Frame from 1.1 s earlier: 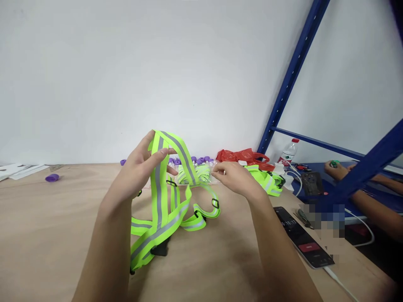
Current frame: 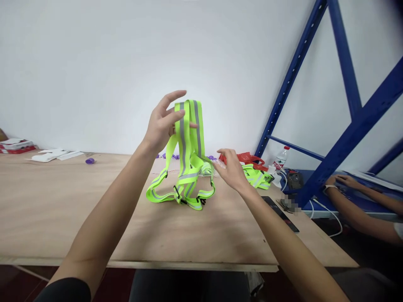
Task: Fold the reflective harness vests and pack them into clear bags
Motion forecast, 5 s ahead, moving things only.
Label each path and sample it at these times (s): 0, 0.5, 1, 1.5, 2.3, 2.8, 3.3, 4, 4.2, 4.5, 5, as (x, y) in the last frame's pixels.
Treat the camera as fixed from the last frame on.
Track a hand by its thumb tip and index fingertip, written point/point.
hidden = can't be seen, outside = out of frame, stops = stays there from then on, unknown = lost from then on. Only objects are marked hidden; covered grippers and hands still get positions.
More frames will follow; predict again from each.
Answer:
neon yellow reflective harness vest: (186, 164) (185, 171) (168, 153) (184, 192) (186, 199) (192, 192) (196, 190) (199, 177) (202, 177) (204, 171) (208, 174)
left hand: (189, 114)/(187, 93) (206, 108)/(204, 70) (168, 66)/(156, 48) (191, 134)/(187, 130) (176, 199)/(174, 196) (183, 190)/(179, 188) unknown
right hand: (214, 163)/(215, 158) (193, 212)/(192, 204) (222, 191)/(221, 194) (218, 218)/(224, 222) (189, 213)/(192, 213) (222, 166)/(223, 168) (228, 149)/(228, 154) (209, 171)/(206, 175) (229, 152)/(228, 161) (248, 142)/(243, 147) (272, 143)/(281, 125)

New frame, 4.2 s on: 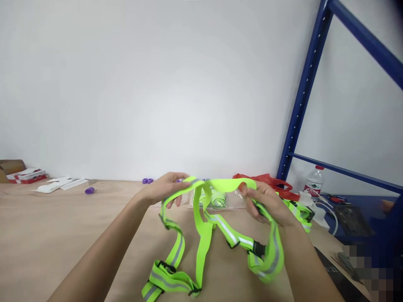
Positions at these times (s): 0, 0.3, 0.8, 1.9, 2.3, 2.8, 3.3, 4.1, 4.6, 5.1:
neon yellow reflective harness vest: (207, 226) (208, 220) (212, 233) (206, 245) (200, 249) (197, 249) (196, 246) (198, 251) (193, 250) (197, 257)
left hand: (195, 184)/(197, 184) (156, 181)/(170, 158) (161, 176)/(154, 146) unknown
right hand: (244, 188)/(243, 200) (271, 171)/(264, 178) (316, 176)/(327, 149) (292, 175)/(301, 158) (230, 195)/(230, 188) (270, 261)/(257, 246) outside/(258, 270) (333, 298)/(322, 294) outside (341, 285)/(330, 266)

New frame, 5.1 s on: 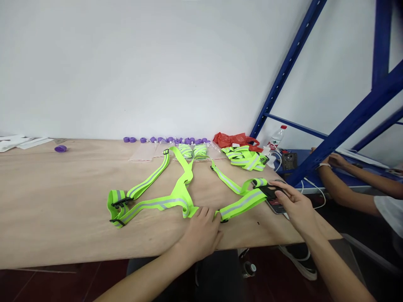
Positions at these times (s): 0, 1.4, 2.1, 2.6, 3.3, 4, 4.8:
left hand: (222, 233)/(220, 219) (231, 233)/(238, 218) (222, 226)/(226, 213) (226, 244)/(227, 221) (144, 212)/(153, 215) (134, 211)/(150, 208) (101, 202)/(103, 192)
right hand: (272, 189)/(268, 183) (238, 209)/(236, 203) (239, 206)/(237, 205) (265, 195)/(266, 195) (213, 222)/(206, 215) (217, 218)/(210, 212) (216, 217)/(214, 214)

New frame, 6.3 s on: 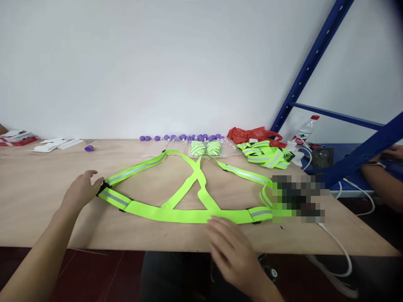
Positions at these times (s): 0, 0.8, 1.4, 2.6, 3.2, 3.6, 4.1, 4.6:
left hand: (105, 176)/(101, 175) (256, 272)/(254, 231) (272, 211)/(271, 204) (240, 230)/(246, 225) (235, 225)/(239, 221) (223, 227)/(227, 222) (216, 226)/(218, 213) (101, 197)/(95, 202)
right hand: (216, 242)/(204, 234) (304, 203)/(310, 208) (312, 191)/(318, 200) (276, 238)/(273, 215) (281, 227)/(274, 205) (281, 225)/(265, 207) (261, 218)/(257, 201) (237, 224)/(227, 215)

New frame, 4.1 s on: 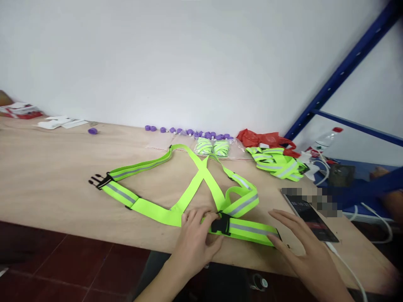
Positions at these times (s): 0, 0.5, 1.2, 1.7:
neon yellow reflective harness vest: (195, 193) (197, 194) (204, 197) (207, 197)
left hand: (217, 233)/(220, 220) (98, 184)/(91, 188) (183, 220)/(183, 223) (182, 222)/(188, 206)
right hand: (268, 233)/(265, 213) (239, 234)/(229, 222) (226, 233)/(226, 224) (225, 229)/(227, 225)

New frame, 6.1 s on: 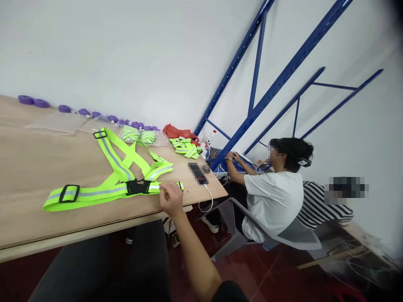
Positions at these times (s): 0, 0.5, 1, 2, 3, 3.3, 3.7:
neon yellow reflective harness vest: (126, 172) (123, 169) (125, 157) (139, 158) (131, 136) (133, 154) (133, 150)
right hand: (164, 188)/(157, 186) (170, 185)/(163, 184) (164, 152)/(164, 151) (163, 129)/(161, 128) (159, 114)/(159, 114) (155, 128)/(155, 130) (162, 122)/(163, 124)

